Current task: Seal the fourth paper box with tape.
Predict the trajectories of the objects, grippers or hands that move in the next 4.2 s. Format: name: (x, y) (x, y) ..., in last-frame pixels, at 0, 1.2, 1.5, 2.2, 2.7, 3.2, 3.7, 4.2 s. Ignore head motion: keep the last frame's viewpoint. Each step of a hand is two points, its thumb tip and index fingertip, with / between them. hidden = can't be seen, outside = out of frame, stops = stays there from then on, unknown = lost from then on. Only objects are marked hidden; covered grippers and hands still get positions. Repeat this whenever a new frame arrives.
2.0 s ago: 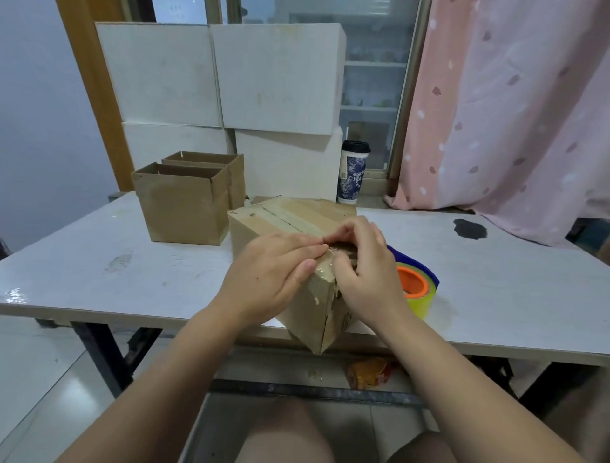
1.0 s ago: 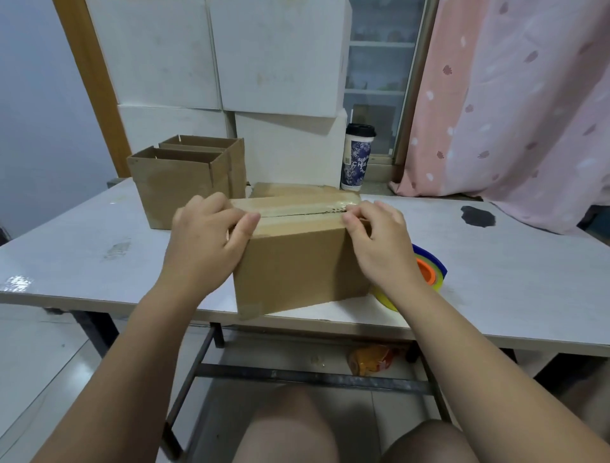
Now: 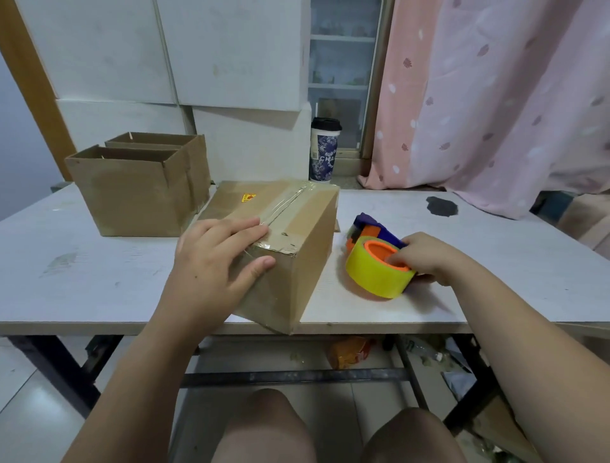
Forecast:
blue and orange tape dispenser with yellow roll: (379, 256) (334, 112) (305, 124) (264, 140) (229, 124) (215, 122) (239, 144) (231, 148)
left hand: (280, 255)/(267, 227) (331, 92)/(324, 98) (280, 160)/(282, 150) (250, 174)/(250, 166) (229, 188)/(216, 163) (241, 211)/(233, 200) (236, 204)/(237, 199) (243, 222)/(237, 205)
right hand: (389, 264)/(390, 262) (359, 143)/(380, 65) (332, 170)/(343, 97) (317, 190)/(311, 110) (320, 196)/(320, 124) (314, 191)/(326, 150) (319, 161)/(324, 129) (313, 161)/(307, 128)

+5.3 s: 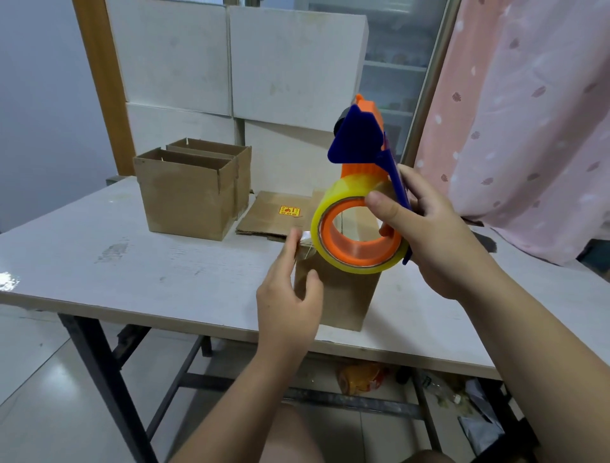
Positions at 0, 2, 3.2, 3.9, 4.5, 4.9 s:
blue and orange tape dispenser with yellow roll: (360, 191) (428, 229) (437, 239) (433, 252) (429, 253) (431, 259)
left hand: (317, 265)/(299, 221) (321, 251)/(315, 233) (319, 254)/(314, 233) (335, 302)/(341, 228) (361, 278)/(354, 248) (362, 273)/(360, 246)
right hand: (370, 191)/(370, 158) (441, 243)/(411, 185) (454, 247)/(438, 196) (442, 262)/(435, 221) (436, 263)/(431, 223) (448, 270)/(429, 236)

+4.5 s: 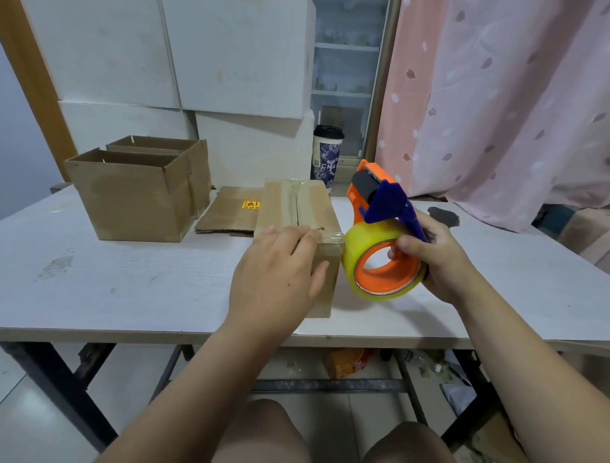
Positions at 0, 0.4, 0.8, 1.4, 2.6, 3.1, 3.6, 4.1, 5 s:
blue and orange tape dispenser with yellow roll: (383, 234) (384, 240) (388, 235) (401, 265) (400, 278) (403, 258) (407, 277) (419, 280) (424, 250)
left hand: (318, 267)/(308, 237) (319, 261)/(315, 234) (316, 246)/(316, 230) (314, 249)/(316, 231) (319, 243)/(319, 230) (315, 245)/(318, 231) (316, 244)/(318, 230) (317, 241)/(319, 229) (353, 253)/(349, 231)
right hand: (390, 243)/(384, 204) (398, 250)/(384, 216) (399, 244)/(394, 193) (403, 283)/(401, 220) (417, 278)/(397, 260) (407, 270)/(416, 242) (407, 298)/(405, 232) (418, 293)/(412, 229) (400, 248)/(378, 211)

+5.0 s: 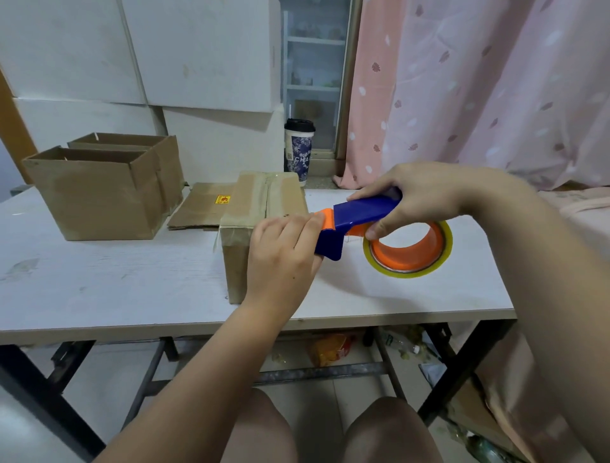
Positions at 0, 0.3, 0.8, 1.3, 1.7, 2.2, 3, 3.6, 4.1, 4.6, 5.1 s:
blue and orange tape dispenser with yellow roll: (383, 232) (390, 242) (388, 293) (395, 282) (390, 271) (377, 263) (387, 261) (422, 245) (411, 229) (401, 207) (400, 209)
left hand: (317, 238)/(314, 217) (321, 264)/(315, 241) (336, 307)/(321, 261) (315, 256)/(303, 259) (336, 280)/(332, 246) (346, 280)/(351, 267) (368, 283)/(368, 285) (349, 218)/(364, 209) (324, 178)/(332, 184) (292, 157)/(300, 163) (264, 156)/(275, 159)
right hand: (360, 231)/(342, 198) (356, 240)/(344, 219) (375, 281)/(380, 284) (387, 259)/(392, 279) (375, 248)/(388, 270) (368, 241)/(374, 258) (379, 238)/(379, 260) (439, 213)/(404, 231) (432, 208)/(403, 234) (419, 181)/(400, 206) (424, 186)/(398, 211)

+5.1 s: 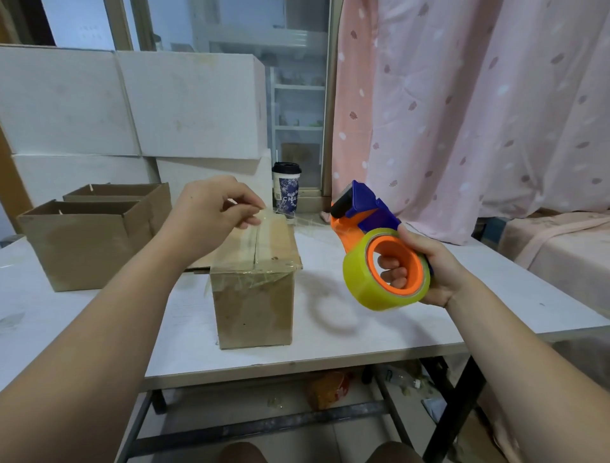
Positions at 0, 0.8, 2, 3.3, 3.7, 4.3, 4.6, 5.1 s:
blue and orange tape dispenser with yellow roll: (379, 250) (357, 242) (330, 214) hidden hidden (350, 238) (340, 257) (330, 271)
left hand: (251, 207)/(261, 209) (264, 221)/(261, 222) (262, 182)/(220, 159) unknown
right hand: (397, 230)/(378, 251) (361, 256)/(354, 201) (348, 233)/(351, 185) unknown

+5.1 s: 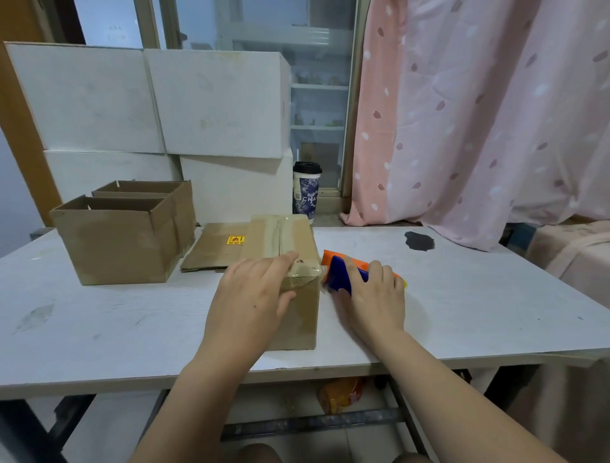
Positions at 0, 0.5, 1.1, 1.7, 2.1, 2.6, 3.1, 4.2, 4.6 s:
blue and orange tape dispenser with yellow roll: (358, 275) (361, 291) stops
left hand: (292, 296)/(293, 257) (279, 284)/(280, 281) (278, 285)/(280, 284) (279, 282)/(279, 283) (278, 284)/(279, 286) (280, 283)/(280, 283) (222, 278)/(246, 259) (254, 287)/(249, 272) (268, 291)/(268, 265)
right hand: (343, 285)/(351, 254) (339, 254)/(321, 239) (322, 274)/(315, 259) (325, 296)/(332, 263) (326, 301)/(337, 265) (336, 266)/(325, 241) (327, 276)/(298, 270) (310, 289)/(297, 268) (311, 288)/(297, 268)

